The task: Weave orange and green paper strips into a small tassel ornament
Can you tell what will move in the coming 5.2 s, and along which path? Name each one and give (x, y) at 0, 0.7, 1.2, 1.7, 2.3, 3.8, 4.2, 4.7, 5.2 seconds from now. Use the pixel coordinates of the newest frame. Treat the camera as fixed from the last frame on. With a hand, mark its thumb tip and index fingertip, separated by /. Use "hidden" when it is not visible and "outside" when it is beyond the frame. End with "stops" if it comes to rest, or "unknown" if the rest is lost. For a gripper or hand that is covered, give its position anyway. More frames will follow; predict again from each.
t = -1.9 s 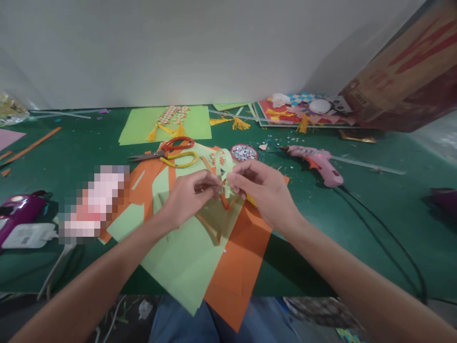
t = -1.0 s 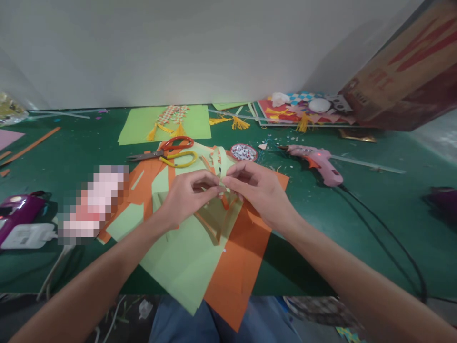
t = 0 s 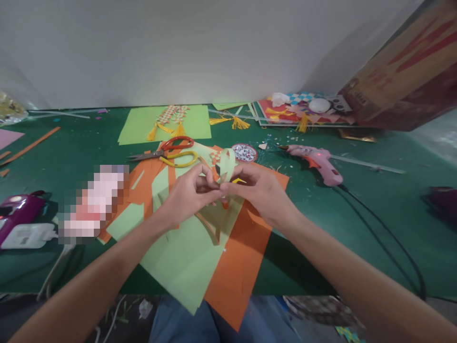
light green paper strip: (227, 169) (232, 170) (234, 171) (235, 172) (229, 172) (216, 169) (218, 167) (217, 166) (211, 200)
left hand: (227, 191)/(208, 183) (230, 189)/(211, 187) (228, 193)/(220, 197) (229, 194)/(219, 195) (227, 193)/(223, 192) (223, 184)/(218, 188) (226, 182)/(218, 184) (226, 177)/(219, 183) (221, 171)/(227, 184)
right hand: (218, 184)/(229, 185) (223, 183)/(231, 181) (221, 189)/(228, 186) (219, 186)/(228, 187) (224, 181)/(230, 176) (224, 192)/(221, 196) (225, 190)/(223, 197) (227, 188)/(222, 196) (233, 176)/(239, 189)

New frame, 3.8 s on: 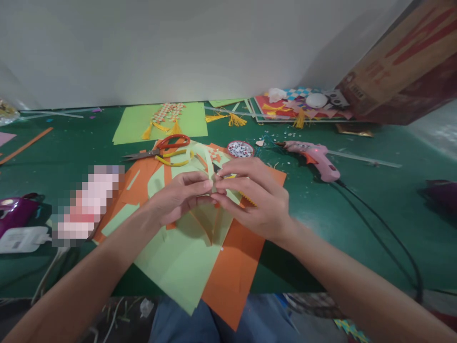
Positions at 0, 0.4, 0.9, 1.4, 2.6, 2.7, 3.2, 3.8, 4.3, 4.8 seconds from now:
light green paper strip: (210, 168) (212, 166) (211, 164) (205, 200) (208, 202) (208, 201) (211, 206) (211, 210) (211, 208) (215, 200)
left hand: (217, 183)/(212, 187) (221, 181)/(212, 183) (221, 176)/(214, 182) (215, 170)/(222, 183) (220, 176)/(224, 200) (221, 175)/(224, 199) (224, 178)/(227, 203) (227, 185)/(228, 207) (226, 187)/(226, 212) (227, 188)/(220, 211)
right hand: (218, 191)/(216, 196) (220, 190)/(217, 196) (222, 187)/(217, 195) (227, 175)/(233, 188) (230, 172)/(222, 181) (231, 174)/(219, 178) (223, 180)/(225, 193) (223, 179)/(230, 192) (224, 178)/(231, 189) (228, 174)/(233, 184)

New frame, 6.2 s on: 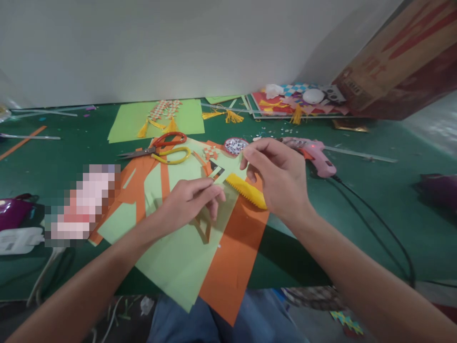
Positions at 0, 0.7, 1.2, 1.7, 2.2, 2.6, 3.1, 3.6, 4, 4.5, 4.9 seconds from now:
light green paper strip: (226, 172) (229, 166) (229, 166) (229, 166) (229, 166) (230, 166) (233, 165) stops
left hand: (223, 186)/(219, 205) (214, 173)/(204, 201) (214, 176)/(202, 201) (214, 177)/(212, 201) (216, 177)/(216, 201) (217, 178)/(214, 204) (220, 184)/(217, 207) (221, 184)/(226, 200) (220, 188)/(227, 201) (226, 192)/(220, 209) (223, 191)/(223, 210)
right hand: (244, 150)/(246, 161) (250, 147)/(252, 155) (251, 147)/(251, 155) (250, 147)/(252, 156) (250, 146)/(251, 155) (251, 144)/(251, 152) (254, 140)/(256, 150) stops

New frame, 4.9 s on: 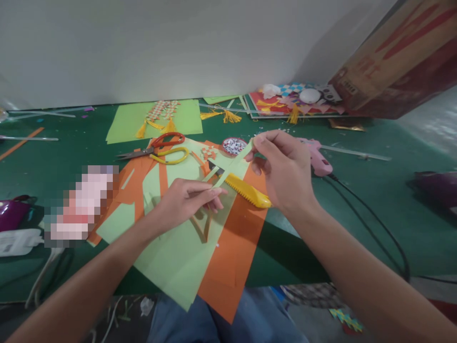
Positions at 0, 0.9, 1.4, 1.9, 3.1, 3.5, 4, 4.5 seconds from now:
light green paper strip: (231, 165) (231, 167) (228, 164) (209, 182) (206, 194) stops
light green paper strip: hidden hidden hidden (153, 221) (153, 221) (157, 229) (163, 239) (169, 249)
left hand: (221, 191)/(221, 209) (221, 192)/(223, 209) (207, 176)/(219, 197) (120, 141)/(125, 163) (134, 145)/(130, 158) (135, 147)/(132, 159) (135, 146)/(132, 159) (119, 138)/(115, 153)
right hand: (252, 138)/(255, 149) (251, 138)/(254, 150) (250, 139)/(253, 151) (228, 158)/(233, 168) (166, 241)/(170, 230) (155, 240)/(169, 244) (152, 240)/(158, 242) (148, 224)/(143, 222)

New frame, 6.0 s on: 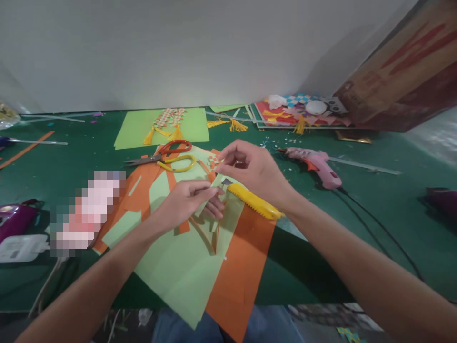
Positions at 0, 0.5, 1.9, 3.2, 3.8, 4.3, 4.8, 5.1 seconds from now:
light green paper strip: (211, 191) (216, 188) (218, 188) (221, 182) (225, 173) (225, 173) (224, 181) (218, 193)
left hand: (226, 189)/(222, 199) (223, 184)/(224, 202) (224, 188)/(229, 208) (223, 190)/(228, 207) (227, 195)/(230, 209) (228, 194)/(230, 210) (227, 195)/(229, 215) (229, 196)/(232, 213)
right hand: (215, 167)/(221, 162) (213, 181)/(219, 188) (216, 177)/(228, 186) (219, 172)/(231, 181) (214, 179)/(230, 188) (212, 180)/(229, 189) (223, 166)/(236, 179) (218, 174)/(234, 185)

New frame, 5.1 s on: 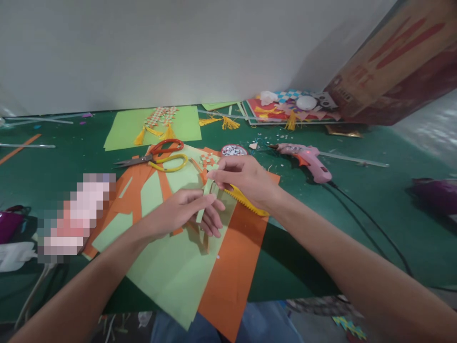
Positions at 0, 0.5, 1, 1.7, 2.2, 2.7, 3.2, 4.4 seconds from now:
light green paper strip: (206, 193) (208, 192) (208, 177) (206, 181) (205, 180) (207, 185) (210, 184) (229, 150)
left hand: (218, 195)/(221, 213) (216, 197)/(221, 218) (213, 191)/(217, 212) (213, 189)/(210, 217) (213, 189)/(203, 216) (213, 194)/(201, 219) (216, 193)/(201, 217) (224, 227)/(214, 229)
right hand: (206, 174)/(222, 184) (213, 163)/(223, 174) (217, 158)/(210, 168) (206, 184)/(206, 188) (209, 173)/(212, 182) (209, 174)/(216, 183) (212, 173)/(203, 171) (231, 148)/(224, 146)

